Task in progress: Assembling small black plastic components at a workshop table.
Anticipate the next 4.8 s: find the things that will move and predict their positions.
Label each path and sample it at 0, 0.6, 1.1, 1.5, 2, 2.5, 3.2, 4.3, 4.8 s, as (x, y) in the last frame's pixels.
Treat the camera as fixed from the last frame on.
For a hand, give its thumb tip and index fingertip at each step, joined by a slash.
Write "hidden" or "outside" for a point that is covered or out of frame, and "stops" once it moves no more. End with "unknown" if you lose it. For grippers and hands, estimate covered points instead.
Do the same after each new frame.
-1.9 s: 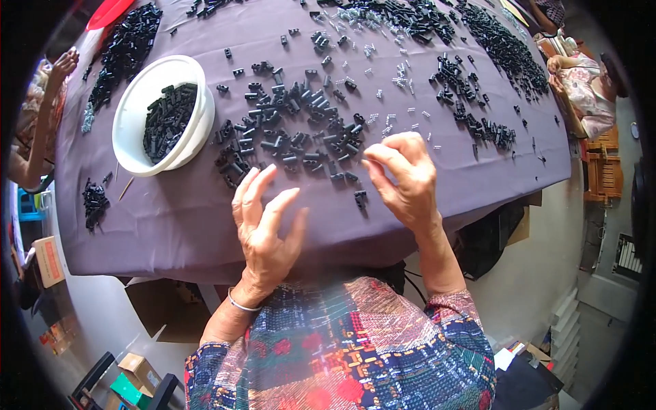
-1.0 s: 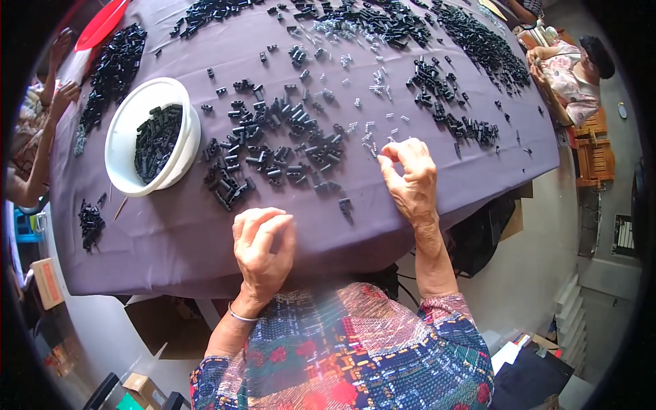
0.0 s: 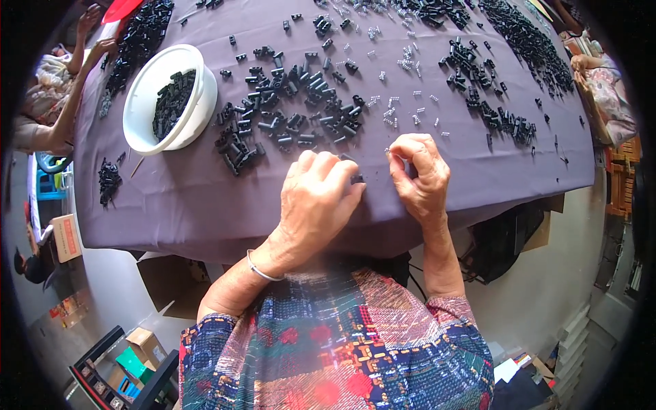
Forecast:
small black plastic housing: (358, 179) (358, 179) (358, 179) (358, 179) (358, 179) (358, 179) (366, 179) (333, 224) (315, 215)
small black plastic plunger: hidden hidden (320, 178) (328, 187) (334, 198) hidden hidden (322, 169) (322, 169)
small metal spring: (387, 151) (388, 148) (389, 151) (358, 183) (342, 196) (391, 156) (387, 159) hidden hidden
left hand: (354, 188)/(351, 172) (341, 148)/(335, 144) (307, 173)/(316, 164) (316, 191)/(319, 179) (319, 203)/(328, 192) (322, 180)/(324, 169) (352, 186)/(361, 175) (334, 230)/(337, 218) (314, 221)/(321, 213)
right hand: (391, 157)/(393, 149) (391, 156)/(394, 146) (393, 158)/(393, 152) (362, 188)/(364, 177) (356, 200)/(349, 190) (393, 161)/(398, 152) (389, 166)/(396, 157) (346, 226)/(339, 215) (343, 206)/(333, 192)

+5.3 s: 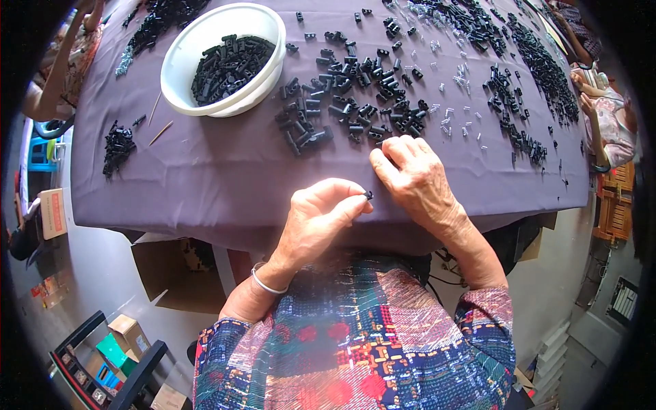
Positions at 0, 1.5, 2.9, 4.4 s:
small black plastic housing: (368, 195) (386, 196) (379, 192) (393, 187)
left hand: (358, 200)/(363, 195) (378, 203)/(378, 195) (379, 199)/(380, 189) (387, 190)/(388, 191)
right hand: (387, 174)/(378, 155) (405, 199)/(405, 190) unknown

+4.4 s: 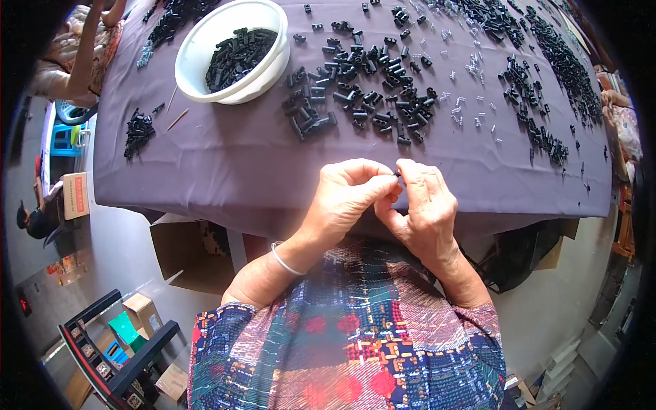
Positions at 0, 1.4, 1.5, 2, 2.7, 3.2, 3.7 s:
small black plastic housing: (397, 174) (395, 194) (395, 187) hidden hidden hidden hidden
small black plastic plunger: (404, 141) (404, 141) (404, 141) (404, 141) (386, 130) (387, 138) (387, 138)
left hand: (391, 178)/(394, 179) (389, 188)/(390, 188) (391, 190)/(391, 187) (308, 123)/(301, 115) (319, 126)/(320, 117) (364, 178)/(368, 170) (370, 186)/(377, 178)
right hand: (388, 192)/(400, 162) (388, 198)/(402, 192) (388, 205)/(397, 184) (405, 147)/(411, 139) (392, 137)/(395, 136) (421, 144)/(427, 141) (460, 133)/(466, 131)

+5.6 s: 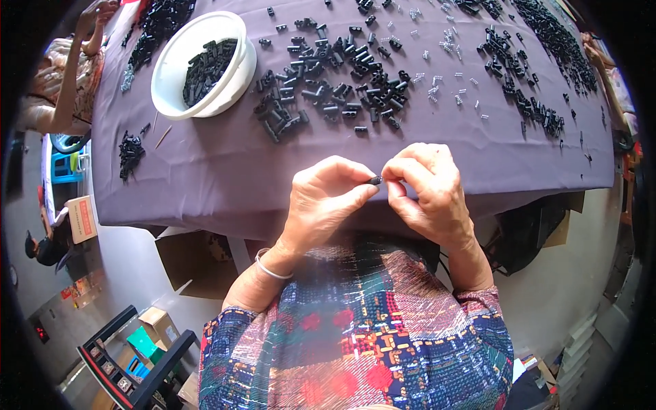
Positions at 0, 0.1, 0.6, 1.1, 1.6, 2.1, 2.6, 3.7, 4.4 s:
small black plastic housing: (374, 180) (371, 184) (359, 203) (346, 172) (345, 168) (356, 176) (367, 180) (362, 163) hidden
small black plastic plunger: (361, 129) (361, 129) (361, 129) (361, 129) (369, 145) (369, 173) (372, 179) (368, 159) hidden
left hand: (371, 190)/(366, 175) (368, 193)/(365, 178) (357, 211)/(358, 197) (345, 181)/(352, 175) (343, 177)/(348, 169) (355, 183)/(358, 174) (364, 188)/(364, 180) (354, 169)/(364, 162) (367, 169)/(375, 168)
right hand: (396, 181)/(391, 175) (389, 188)/(385, 178) (371, 208)/(363, 192) (379, 145)/(378, 135) (381, 152)/(377, 140) (388, 181)/(382, 169) (392, 191)/(382, 177) (371, 184)/(373, 149) (372, 184)/(378, 152)

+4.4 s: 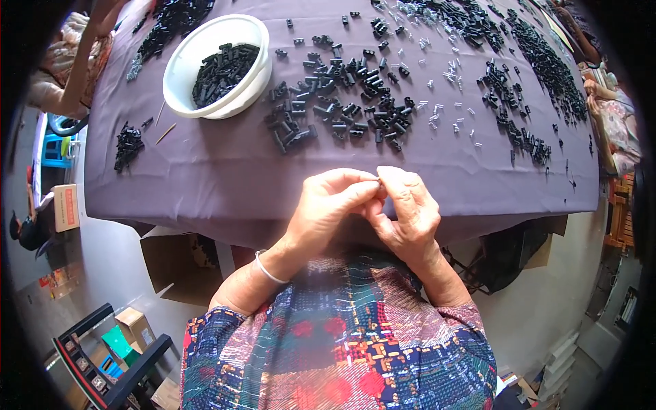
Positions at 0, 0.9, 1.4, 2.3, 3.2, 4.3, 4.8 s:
small black plastic housing: hidden hidden hidden hidden hidden (393, 168) (397, 182)
left hand: (369, 186)/(376, 186) (376, 190)/(377, 189) (367, 181)/(373, 179) (369, 191)/(370, 188) (220, 76)/(217, 72) (371, 178)/(369, 166) (387, 183)/(390, 177)
right hand: (371, 200)/(382, 171) (372, 201)/(384, 181) (376, 198)/(389, 192) (371, 200)/(384, 196) (378, 168)/(373, 156) (395, 177)/(403, 169) (401, 187)/(409, 180)

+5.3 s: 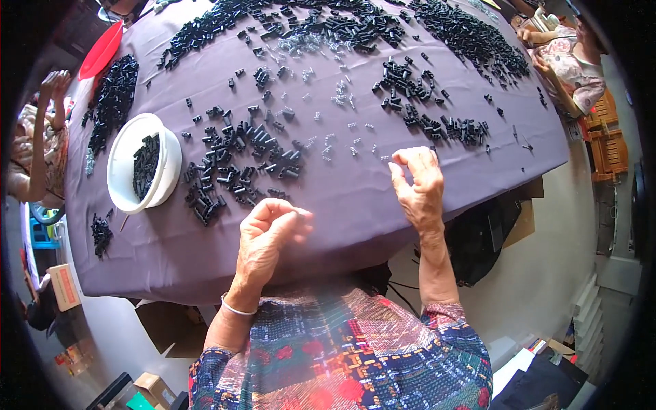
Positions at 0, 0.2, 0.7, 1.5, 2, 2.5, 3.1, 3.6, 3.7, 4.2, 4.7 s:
small black plastic housing: hidden hidden hidden (304, 212) (288, 228) (283, 225) (286, 239) (275, 229) (274, 229) (278, 229) (278, 226)
small metal spring: (385, 158) (384, 156) (372, 168) (311, 208) (275, 229) (264, 225) hidden hidden hidden hidden hidden
small black plastic plunger: hidden hidden hidden hidden hidden hidden (289, 199) (289, 199) (289, 199) (296, 203) (295, 215)
left hand: (292, 215)/(295, 209) (307, 212)/(308, 204) (317, 214)/(318, 200) (293, 214)/(293, 206) (278, 232)/(279, 223) (272, 230)/(275, 220) (274, 239)/(282, 232) (268, 234)/(273, 228) (266, 233)/(271, 228) (270, 235)/(273, 226) (271, 231)/(275, 223)
right hand: (390, 167)/(393, 159) (389, 161)/(391, 155) (378, 176)/(379, 169) (328, 215)/(321, 206) (304, 235)/(289, 225) (295, 228)/(273, 216) (293, 240)/(282, 232) (315, 202)/(308, 190) (314, 201)/(310, 186) (309, 208)/(304, 198) (305, 218)/(303, 209)

